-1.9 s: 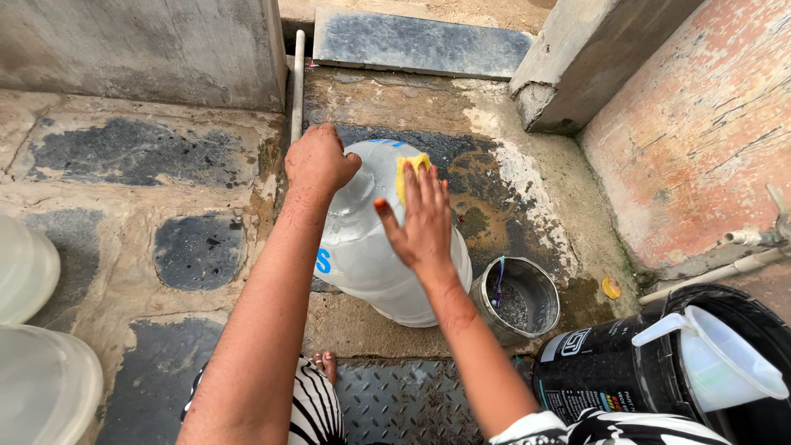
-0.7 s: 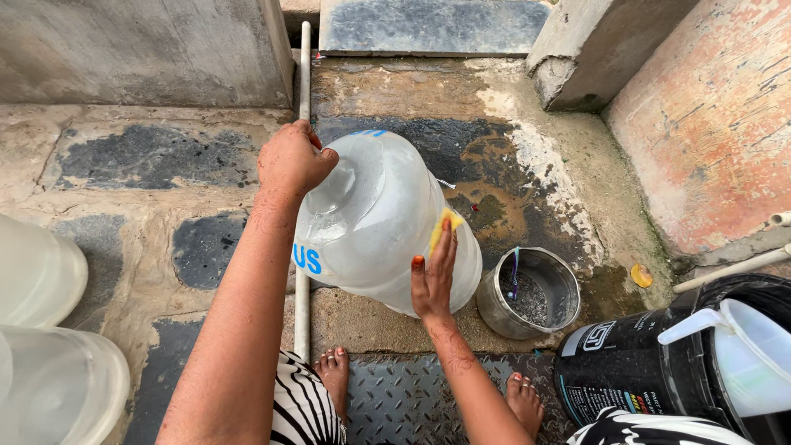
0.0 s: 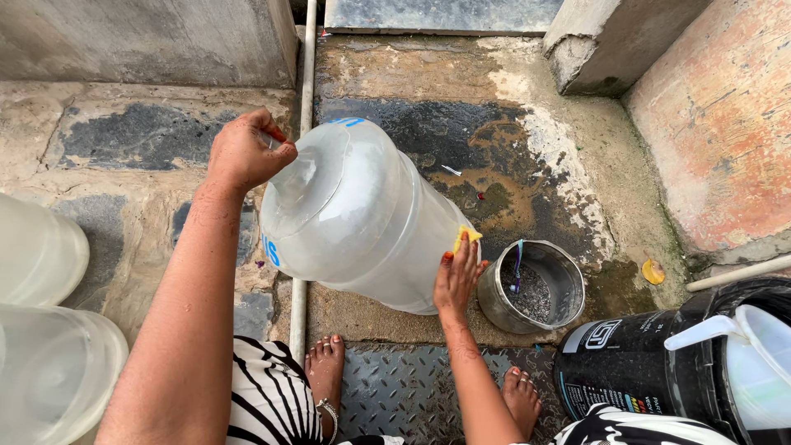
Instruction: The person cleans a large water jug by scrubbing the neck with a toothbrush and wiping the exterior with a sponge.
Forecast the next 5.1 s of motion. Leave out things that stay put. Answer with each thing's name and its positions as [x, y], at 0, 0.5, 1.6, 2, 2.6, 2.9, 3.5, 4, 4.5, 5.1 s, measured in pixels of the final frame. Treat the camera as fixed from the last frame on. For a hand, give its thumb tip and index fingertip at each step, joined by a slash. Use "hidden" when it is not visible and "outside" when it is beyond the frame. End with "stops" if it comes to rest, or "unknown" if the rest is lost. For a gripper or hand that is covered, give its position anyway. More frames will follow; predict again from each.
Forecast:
large clear water jug: [365, 219] [367, 215] [344, 220] [345, 218] [349, 215] [348, 218] [346, 215] [345, 218] [359, 210] [360, 217]
yellow sponge: [466, 239] [428, 216] [472, 256] [444, 237] [459, 287] [475, 270] [462, 247] [396, 233] [427, 208] [390, 195]
left hand: [290, 153]/[278, 142] [297, 153]/[281, 139] [266, 149]/[252, 140] [268, 146]/[252, 138] [264, 146]/[246, 145] [260, 142]/[243, 151] [252, 142]/[228, 156] [258, 145]/[213, 138] [286, 149]/[256, 136] [300, 161]/[277, 141]
right hand: [450, 255]/[470, 232] [417, 251]/[431, 211] [463, 258]/[473, 254] [430, 258]/[445, 234] [496, 276]/[459, 275] [491, 265]/[479, 265] [434, 266]/[464, 240] [367, 282]/[403, 231] [445, 213]/[437, 190] [359, 250]/[400, 188]

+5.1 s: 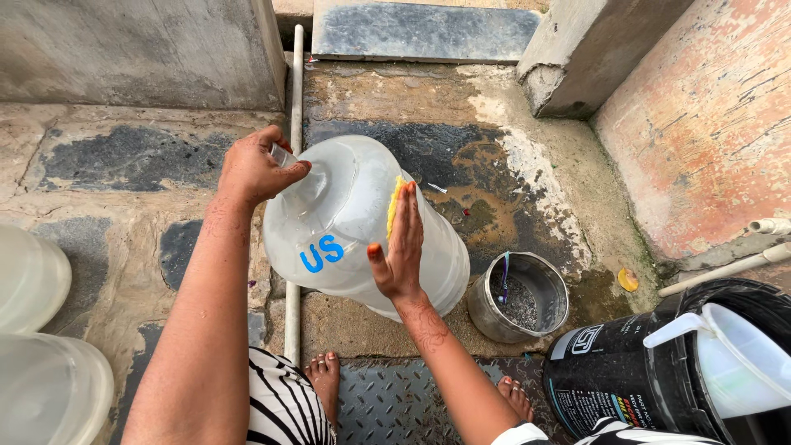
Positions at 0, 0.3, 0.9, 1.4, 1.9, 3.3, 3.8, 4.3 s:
large clear water jug: [363, 226] [362, 230] [378, 230] [374, 232] [374, 232] [361, 206] [346, 212] [342, 219]
yellow sponge: [395, 204] [309, 288] [369, 202] [335, 265] [362, 299] [452, 296] [449, 240] [461, 247]
left hand: [307, 173]/[284, 153] [315, 168]/[292, 149] [355, 166]/[334, 137] [353, 169]/[335, 138] [344, 173]/[328, 144] [298, 152]/[277, 138] [276, 150]/[247, 137] [269, 163]/[242, 147]
right hand: [368, 256]/[404, 197] [305, 349]/[296, 298] [322, 247]/[362, 190] [325, 326]/[314, 280] [343, 347]/[359, 303] [475, 277]/[446, 274] [440, 241]/[454, 232] [452, 253]/[467, 242]

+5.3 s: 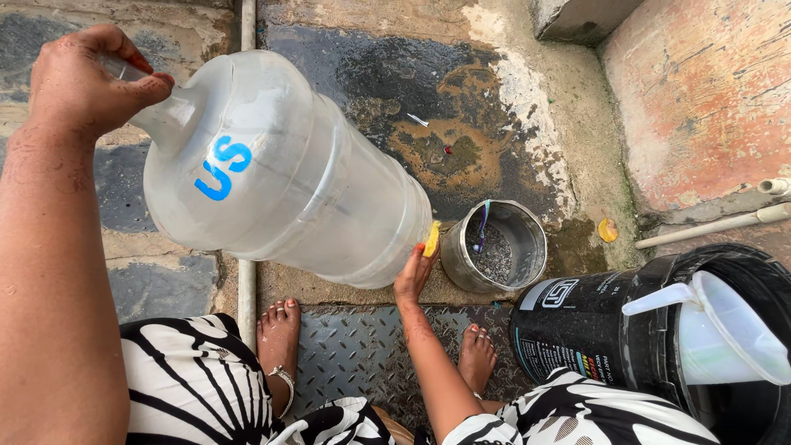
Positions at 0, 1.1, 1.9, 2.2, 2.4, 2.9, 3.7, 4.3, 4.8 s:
large clear water jug: [282, 173] [282, 172] [280, 173] [292, 172] [274, 163] [292, 183] [305, 194] [298, 199] [313, 188]
yellow sponge: [431, 240] [345, 216] [415, 214] [366, 201] [354, 181] [408, 184] [364, 152] [367, 157] [365, 217]
left hand: [166, 92]/[136, 73] [157, 84]/[123, 78] [158, 81]/[125, 76] [184, 86]/[136, 72] [188, 92]/[144, 78] [194, 110]/[159, 81] [228, 104]/[195, 86] [232, 112]/[206, 88] [237, 106]/[211, 83]
right hand: [422, 247]/[433, 230] [331, 259]/[365, 195] [399, 229]/[425, 205] [342, 239]/[380, 181] [331, 215]/[362, 153] [399, 196]/[413, 172] [369, 190]/[383, 127] [358, 193]/[382, 141] [350, 273]/[380, 204]

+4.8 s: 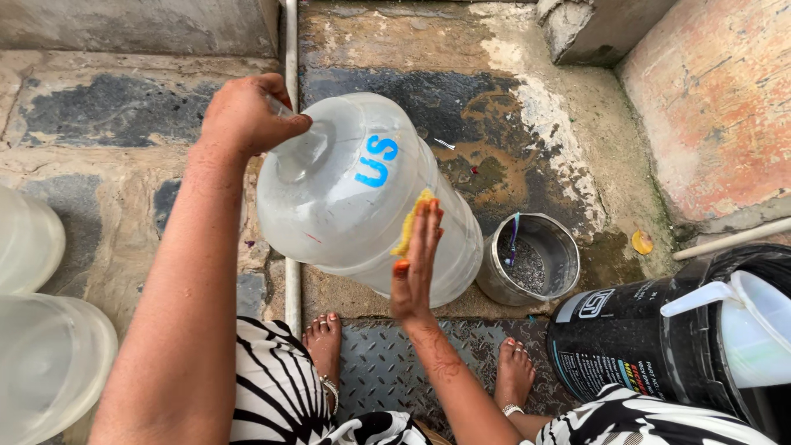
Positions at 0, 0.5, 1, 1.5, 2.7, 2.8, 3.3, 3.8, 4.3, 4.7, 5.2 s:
large clear water jug: [366, 198] [363, 193] [354, 188] [344, 196] [353, 190] [354, 190] [356, 197] [357, 195] [348, 195] [361, 187] [350, 176]
yellow sponge: [414, 220] [474, 224] hidden hidden [416, 180] [414, 166] [408, 178] [379, 235] [459, 225] [429, 247] [401, 234]
left hand: [307, 130]/[285, 113] [296, 128]/[276, 113] [277, 122]/[256, 108] [253, 116]/[229, 106] [278, 117]/[244, 99] [287, 119]/[251, 97] [298, 124]/[268, 100] [301, 122]/[274, 98] [297, 115]/[271, 96] [304, 115]/[278, 93] [276, 112]/[251, 97]
right hand: [404, 267]/[425, 210] [473, 233]/[482, 221] [479, 243]/[473, 241] [480, 244]/[464, 250] [434, 186]/[429, 151] [422, 184]/[424, 148] [404, 197]/[419, 150] [328, 278]/[388, 220] [453, 241]/[467, 214] [399, 269]/[444, 231] [364, 271]/[409, 230]

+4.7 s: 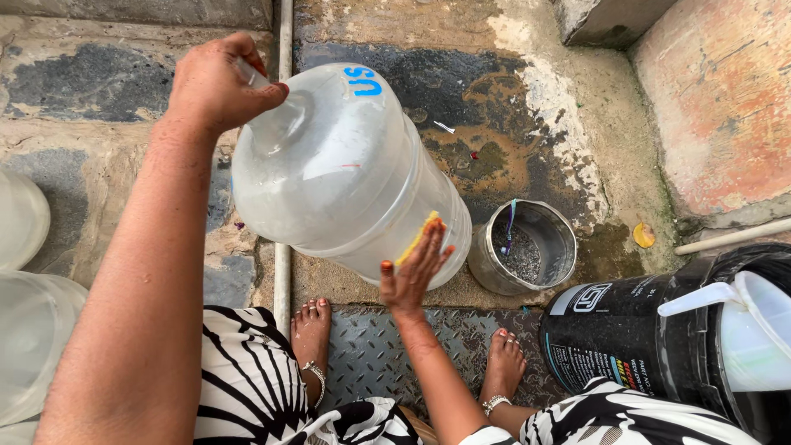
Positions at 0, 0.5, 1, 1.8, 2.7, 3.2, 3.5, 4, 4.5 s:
large clear water jug: [346, 176] [335, 164] [338, 165] [336, 163] [328, 164] [335, 162] [337, 162] [335, 177] [342, 195]
yellow sponge: [418, 239] [389, 225] [458, 220] [445, 259] [456, 214] [459, 186] [416, 223] [400, 205] [412, 164]
left hand: [283, 98]/[255, 74] [254, 95]/[227, 79] [252, 99]/[228, 87] [247, 86]/[223, 78] [229, 81]/[209, 78] [247, 87]/[227, 78] [255, 87]/[233, 77] [265, 95]/[247, 82] [287, 97]/[271, 84]
right hand: [386, 261]/[433, 221] [349, 263]/[397, 220] [445, 237]/[464, 208] [461, 244]/[444, 244] [444, 233]/[461, 209] [464, 199]/[463, 175] [384, 258]/[424, 214] [386, 240]/[417, 189] [435, 154]/[416, 121]

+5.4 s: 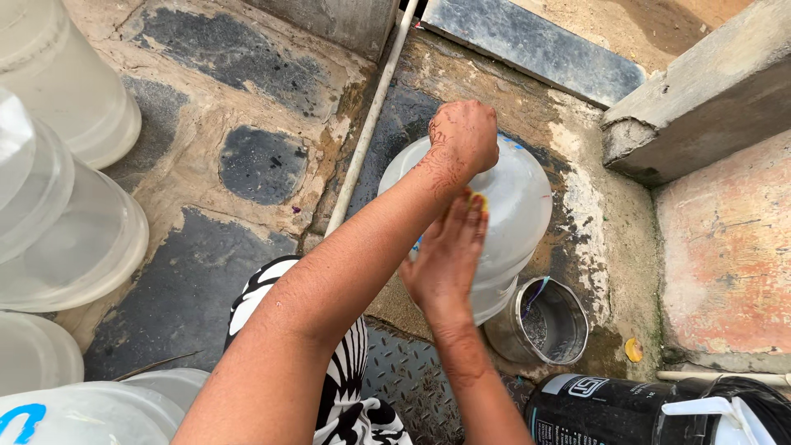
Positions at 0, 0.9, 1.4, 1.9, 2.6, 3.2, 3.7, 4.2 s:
large clear water jug: [476, 220] [478, 231] [473, 232] [481, 231] [481, 227] [467, 237] [463, 219] [462, 213]
yellow sponge: [476, 200] [509, 146] [514, 198] [412, 159] [543, 258] [541, 235] [520, 229] [501, 253]
left hand: [478, 145]/[473, 138] [490, 165]/[484, 154] [489, 157]/[476, 150] [485, 152]/[472, 144] [480, 146]/[467, 136] [458, 156]/[462, 108] [447, 149]/[438, 137] [432, 135]/[425, 128]
right hand: [405, 247]/[454, 196] [456, 232]/[481, 155] [438, 217]/[501, 183] [354, 203]/[399, 164] [511, 271]/[554, 244] [523, 268]/[540, 233] [526, 252]/[527, 218] [485, 276]/[508, 237]

